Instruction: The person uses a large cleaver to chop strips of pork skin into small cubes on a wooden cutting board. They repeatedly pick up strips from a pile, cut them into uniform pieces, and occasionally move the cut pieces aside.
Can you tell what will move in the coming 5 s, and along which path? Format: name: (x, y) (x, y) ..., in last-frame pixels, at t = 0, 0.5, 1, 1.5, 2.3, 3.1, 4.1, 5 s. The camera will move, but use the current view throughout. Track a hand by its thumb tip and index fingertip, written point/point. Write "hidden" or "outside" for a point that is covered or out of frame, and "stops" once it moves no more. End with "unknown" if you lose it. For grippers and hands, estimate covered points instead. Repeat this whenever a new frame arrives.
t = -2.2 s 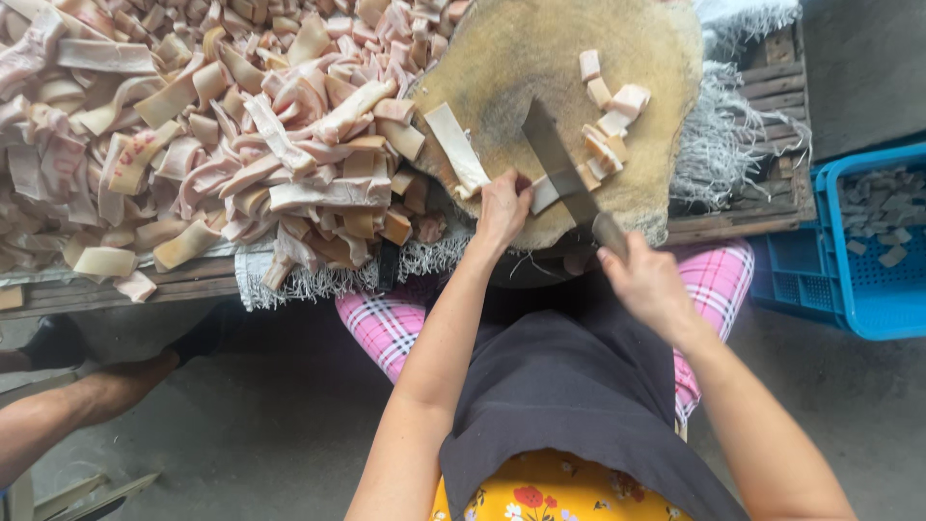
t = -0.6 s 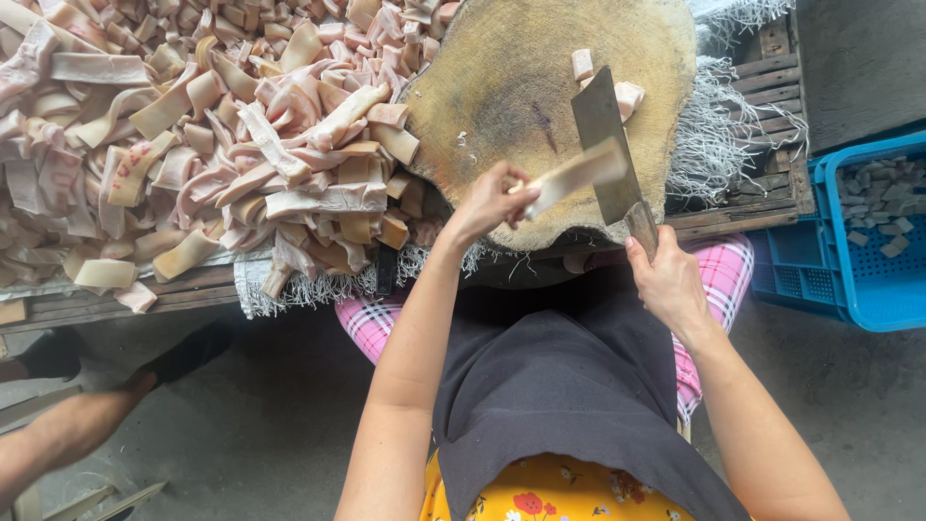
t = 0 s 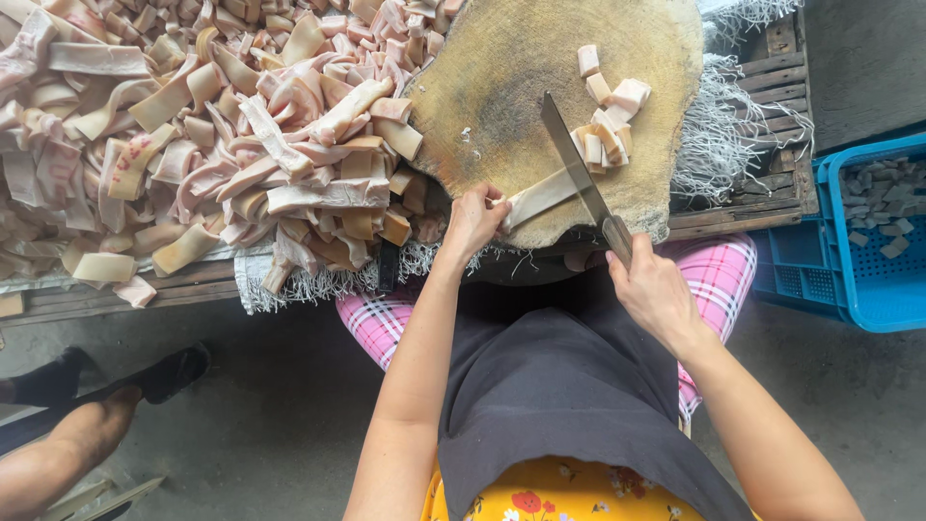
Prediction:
large cleaver: (579, 171) (567, 172) (559, 179) (551, 170) (549, 159) (598, 156) (595, 148) (575, 115)
flat white pork skin strip: (544, 195) (545, 195) (543, 199) (537, 199) (522, 190) hidden hidden hidden
long pink pork skin strip: (389, 110) (389, 110) (389, 110) (389, 110) (389, 110) (379, 104) (535, 199) (533, 197)
left hand: (508, 203)/(499, 198) (507, 200)/(498, 195) (518, 199)/(509, 193) (521, 197)/(515, 194) (530, 195)/(514, 175) (399, 108)/(380, 95) (491, 214)/(477, 208) (489, 216)/(479, 211)
right hand: (608, 252)/(634, 242) (600, 254)/(624, 245) (592, 260)/(618, 250) (586, 262)/(610, 249) (589, 245)/(601, 235) (629, 239)/(647, 244) (623, 231)/(640, 228) (606, 242)/(629, 223)

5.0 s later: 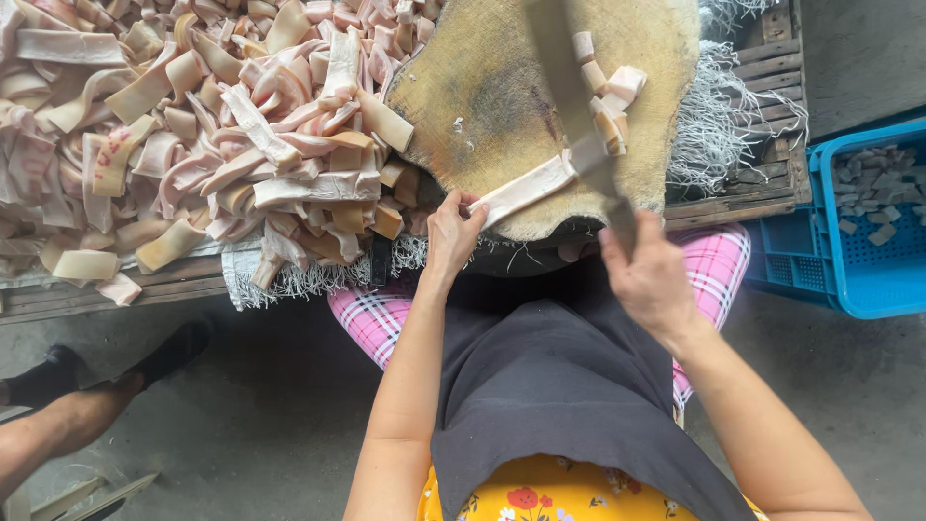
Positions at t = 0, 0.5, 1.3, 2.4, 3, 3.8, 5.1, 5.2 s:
large cleaver: (572, 101) (575, 107) (556, 149) (539, 165) (541, 191) (579, 143) (565, 138) (580, 104)
long pink pork skin strip: (530, 187) (525, 186) (512, 195) (510, 186) hidden hidden hidden hidden
tan and pink pork skin strip: (385, 120) (385, 120) (385, 120) (385, 120) (377, 121) (512, 177) (518, 193) (523, 186)
bunch of pork skin cubes: (613, 101) (613, 101) (613, 101) (613, 101) (613, 101) (597, 105) (589, 108) (589, 108)
left hand: (484, 206)/(475, 202) (492, 200)/(482, 197) (500, 198)/(493, 191) (512, 179)/(503, 169) (412, 128)/(367, 104) (497, 187)/(492, 183) (505, 194)/(500, 190) (509, 193)/(507, 189)
right hand: (604, 232)/(627, 213) (601, 234)/(625, 211) (600, 240)/(617, 224) (584, 245)/(595, 244) (596, 270)/(613, 253) (609, 233)/(631, 230) (603, 239)/(623, 222) (613, 232)/(633, 214)

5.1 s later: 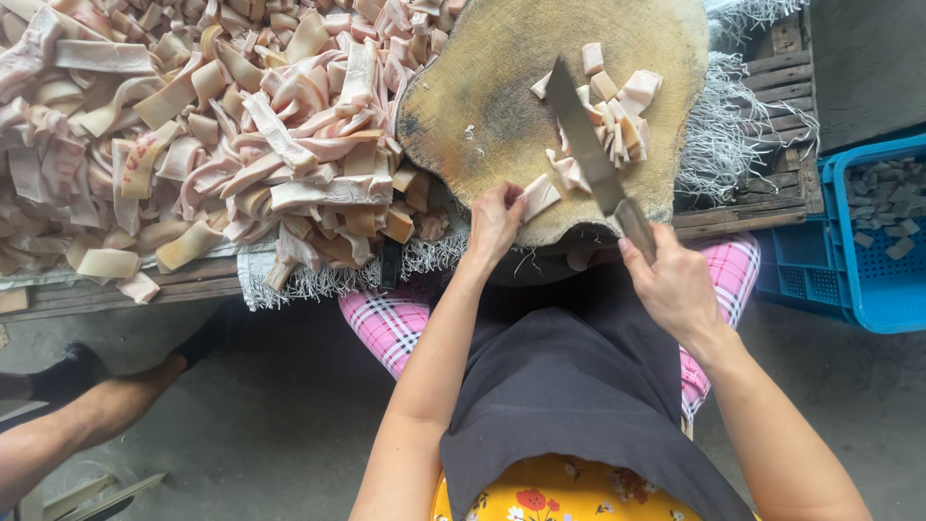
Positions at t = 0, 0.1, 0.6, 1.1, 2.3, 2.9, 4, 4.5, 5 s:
large cleaver: (586, 142) (603, 108) (574, 115) (562, 151) (593, 132) (597, 129) (584, 106) (566, 170) (634, 89)
long whitish pork skin strip: hidden hidden hidden hidden (447, 126) (548, 169) (518, 178) (512, 199) (511, 195)
bunch of pork skin cubes: (616, 116) (616, 116) (616, 116) (616, 116) (611, 98) (623, 107) stops
left hand: (524, 197)/(519, 192) (528, 195)/(525, 191) (530, 188)/(527, 179) (535, 190)/(527, 172) (446, 169)/(437, 146) (523, 210)/(504, 195) (479, 204)/(476, 194) (471, 207)/(467, 195) (472, 211)/(469, 199)
right hand: (624, 242)/(644, 226) (635, 235)/(654, 218) (619, 246)/(636, 229) (606, 249)/(623, 231) (626, 218)/(650, 208) (635, 221)/(656, 212) (637, 221)/(656, 200) (609, 247)/(632, 238) (650, 217)/(669, 205)

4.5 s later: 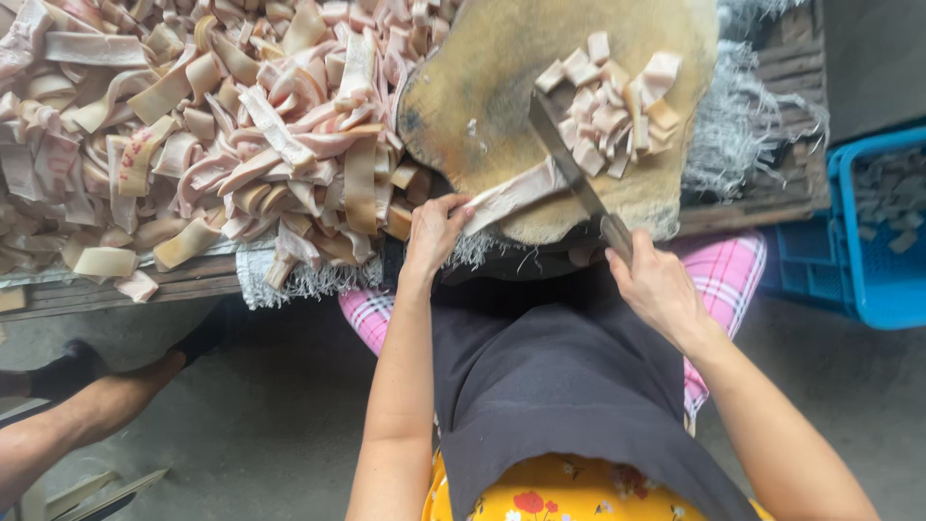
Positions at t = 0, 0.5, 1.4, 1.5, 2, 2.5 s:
large cleaver: (569, 164) (640, 80) (586, 142) (598, 139) (578, 144) (646, 83)
long whitish pork skin strip: (514, 194) (513, 189) (532, 169) (525, 186) (530, 180) (526, 186)
left hand: (472, 202)/(467, 190) (473, 206)/(469, 194) (489, 195)/(485, 182) stops
right hand: (613, 243)/(637, 234) (656, 213)/(676, 201) (622, 240)/(642, 217) (641, 230)/(658, 222) (616, 241)/(635, 227) (647, 221)/(669, 207)

